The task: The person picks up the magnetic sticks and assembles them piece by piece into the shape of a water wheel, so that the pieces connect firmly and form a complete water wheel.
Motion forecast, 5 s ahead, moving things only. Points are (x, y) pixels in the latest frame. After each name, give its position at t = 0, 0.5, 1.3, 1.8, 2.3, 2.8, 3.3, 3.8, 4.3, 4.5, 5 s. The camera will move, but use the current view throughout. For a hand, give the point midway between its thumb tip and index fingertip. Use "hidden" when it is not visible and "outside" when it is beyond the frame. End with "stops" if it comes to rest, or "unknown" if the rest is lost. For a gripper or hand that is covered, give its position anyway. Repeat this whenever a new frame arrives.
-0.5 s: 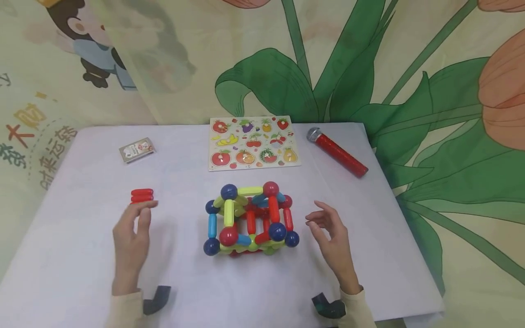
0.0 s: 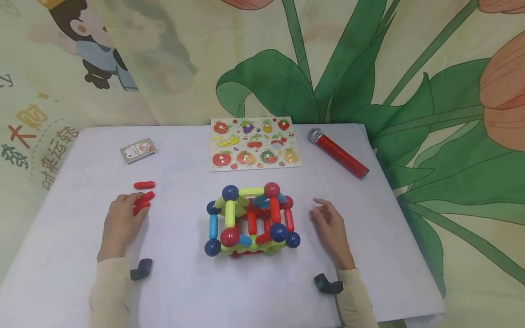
red magnetic stick: (142, 206) (145, 210) (217, 238) (218, 244) stops
red magnetic stick: (146, 198) (146, 198) (146, 198) (146, 198) (149, 199) (189, 192) (259, 231) (259, 235) (256, 235) stops
left hand: (142, 204) (145, 211) (220, 241) (198, 225) (148, 201) (187, 198) (254, 238) (255, 242) (248, 234) (184, 188) (142, 186)
right hand: (312, 205) (313, 206) (313, 207) (313, 207) (313, 208) (312, 209) (312, 208) (302, 218) (281, 232) (291, 226) (308, 221)

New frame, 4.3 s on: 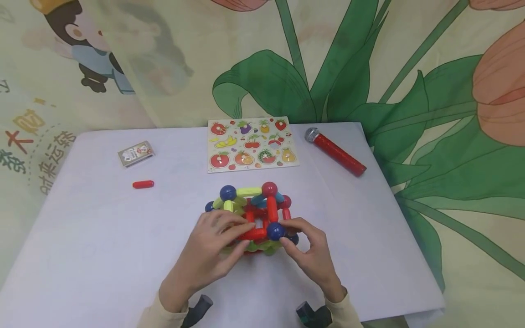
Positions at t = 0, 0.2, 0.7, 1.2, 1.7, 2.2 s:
red magnetic stick: (144, 184) (144, 184) (142, 186) (224, 196) (280, 213) (288, 233)
left hand: (247, 233) (181, 190) (140, 188) (219, 202) (270, 226) (281, 236)
right hand: (279, 231) (289, 225) (306, 219) (278, 219) (284, 221) (285, 234)

